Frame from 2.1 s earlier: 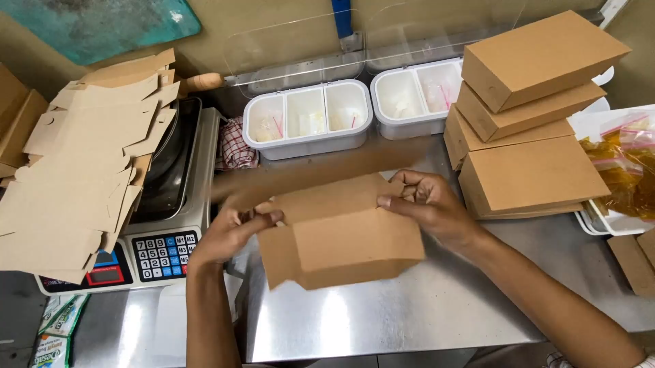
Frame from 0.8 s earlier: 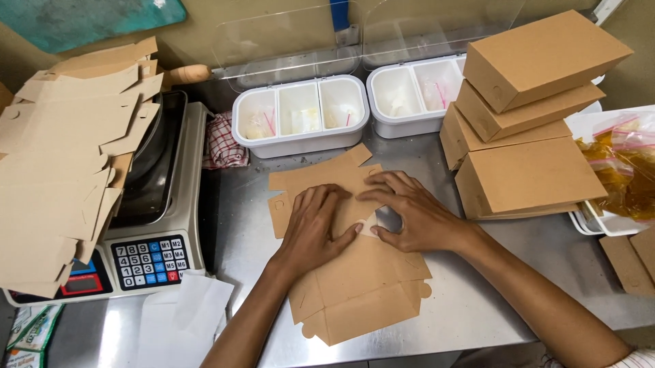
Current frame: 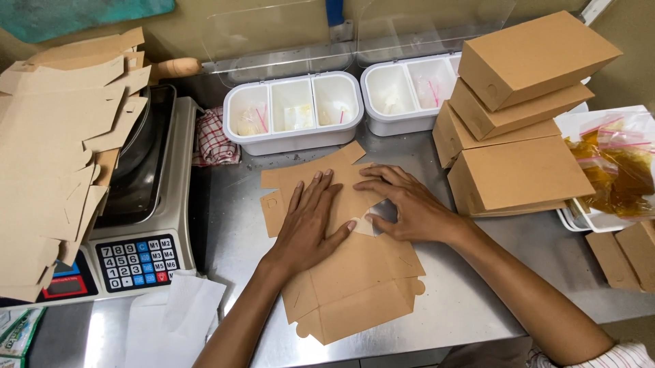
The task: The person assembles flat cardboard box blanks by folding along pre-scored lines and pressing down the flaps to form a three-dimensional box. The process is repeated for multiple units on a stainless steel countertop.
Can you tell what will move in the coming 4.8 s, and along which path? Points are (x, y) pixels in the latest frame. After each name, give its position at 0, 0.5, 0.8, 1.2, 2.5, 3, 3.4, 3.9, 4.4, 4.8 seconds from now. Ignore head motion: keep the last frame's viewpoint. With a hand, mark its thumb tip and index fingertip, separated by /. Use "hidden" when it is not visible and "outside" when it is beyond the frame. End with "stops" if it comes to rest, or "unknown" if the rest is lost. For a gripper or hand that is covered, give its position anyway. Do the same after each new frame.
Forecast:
left hand: (355, 224)/(342, 188) (354, 223)/(343, 188) (356, 223)/(343, 187) (355, 224)/(343, 188) (356, 223)/(343, 188) (356, 222)/(343, 187) (356, 223)/(343, 188) (318, 222)/(317, 201) (278, 270)/(284, 252) (279, 262)/(286, 249)
right hand: (371, 219)/(355, 190) (375, 236)/(355, 193) (372, 214)/(356, 190) (372, 218)/(355, 191) (372, 214)/(357, 196) (375, 236)/(358, 200) (372, 221)/(356, 198) (371, 218)/(357, 199) (372, 233)/(359, 197) (377, 231)/(361, 200)

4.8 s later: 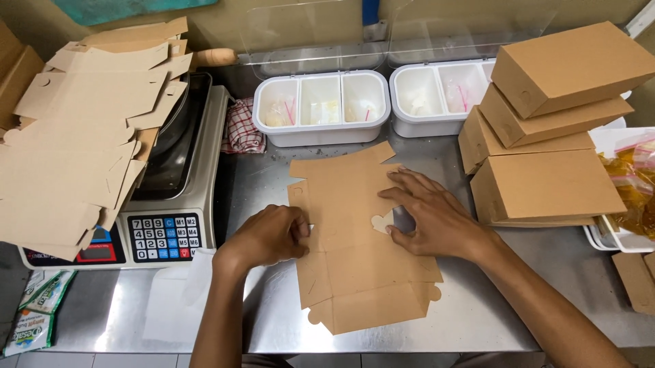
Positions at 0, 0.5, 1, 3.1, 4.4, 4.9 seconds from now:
left hand: (295, 253)/(303, 240) (320, 245)/(331, 221) (315, 226)/(319, 208) (320, 235)/(321, 203) stops
right hand: (394, 232)/(380, 200) (388, 233)/(347, 214) (386, 237)/(342, 233) outside (344, 245)/(334, 235) (344, 246)/(333, 234)

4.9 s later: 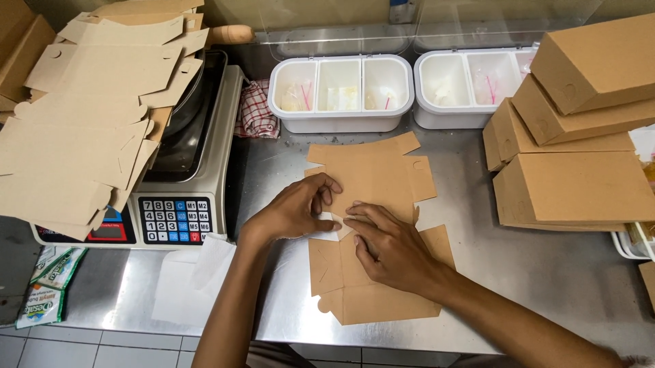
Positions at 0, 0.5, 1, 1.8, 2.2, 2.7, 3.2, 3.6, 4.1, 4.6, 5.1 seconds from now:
brown cardboard box blank: (374, 227) (374, 227) (373, 227) (373, 228) (373, 228) (375, 227) (380, 222) (346, 223) (354, 230) (392, 245) (374, 250)
left hand: (331, 229)/(338, 197) (331, 213)/(335, 197) (332, 232)/(338, 198) (331, 222)/(338, 197) (331, 216)/(336, 198) (329, 229)/(339, 209) (338, 214)/(344, 204) (333, 182)/(322, 183) (348, 202)/(344, 194) (388, 212)/(392, 199) (376, 229)/(377, 201)
right hand: (357, 238)/(346, 226) (358, 239)/(347, 227) (356, 238)/(347, 226) (357, 238)/(346, 225) (371, 230)/(353, 226) (423, 222)/(418, 231) (416, 218)/(405, 206) (384, 230)/(374, 217) (365, 245)/(337, 244) (381, 237)/(362, 231) (391, 228)/(389, 238)

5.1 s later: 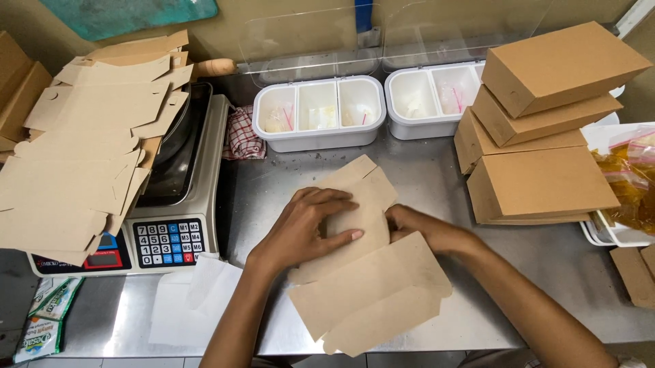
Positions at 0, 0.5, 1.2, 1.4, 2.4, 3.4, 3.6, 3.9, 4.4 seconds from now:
brown cardboard box blank: (360, 256) (344, 256) (337, 254) stops
left hand: (358, 235)/(358, 208) (352, 250)/(343, 191) (355, 266)/(342, 189) stops
right hand: (375, 234)/(375, 244) (396, 269)/(396, 271) (377, 255)/(385, 253) (377, 258)/(388, 255) (380, 282)/(399, 276) (382, 286)/(394, 277) (382, 287)/(395, 275) (379, 270)/(395, 273) (378, 258)/(401, 271)

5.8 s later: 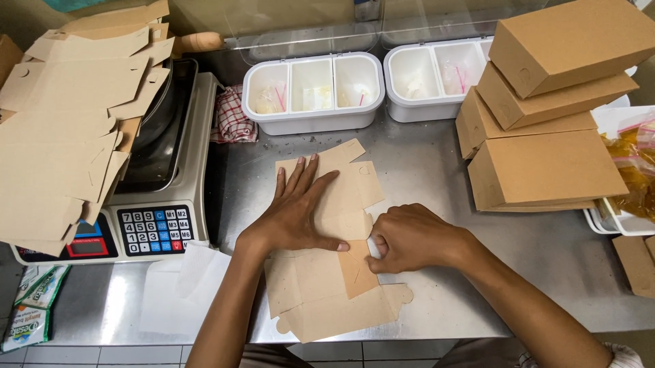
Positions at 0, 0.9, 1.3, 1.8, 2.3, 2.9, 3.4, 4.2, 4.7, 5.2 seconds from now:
left hand: (350, 255)/(337, 175) (349, 255)/(337, 175) (350, 256)/(337, 175) (350, 255)/(337, 176) (348, 254)/(337, 175) (347, 254)/(334, 179) (286, 307)/(266, 272) (294, 317)/(265, 263) (296, 317)/(267, 250) (300, 321)/(269, 255)
right hand: (374, 267)/(392, 263) (379, 270)/(392, 266) (383, 285)/(392, 263) (376, 248)/(398, 257) (376, 266)/(392, 264) (375, 273)/(390, 262) (365, 239)/(402, 253) (375, 290)/(397, 261) (369, 288)/(394, 263) (370, 255)/(403, 258)

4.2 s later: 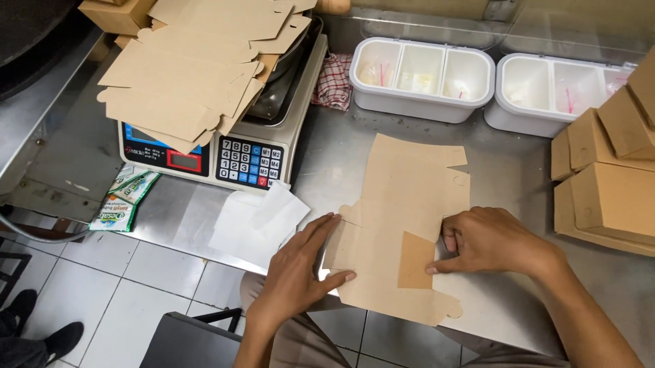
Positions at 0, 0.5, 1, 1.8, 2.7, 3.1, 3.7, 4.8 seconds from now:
left hand: (353, 273)/(336, 218) (355, 274)/(341, 207) (357, 279)/(340, 212) (392, 286)/(375, 230) (367, 255)/(370, 209) (376, 280)/(376, 208) (369, 252)/(365, 198) (377, 272)/(369, 201)
right hand: (431, 274)/(460, 254) (426, 270)/(456, 254) (432, 242)/(468, 252) (404, 243)/(397, 238) (390, 255)/(389, 256) stops

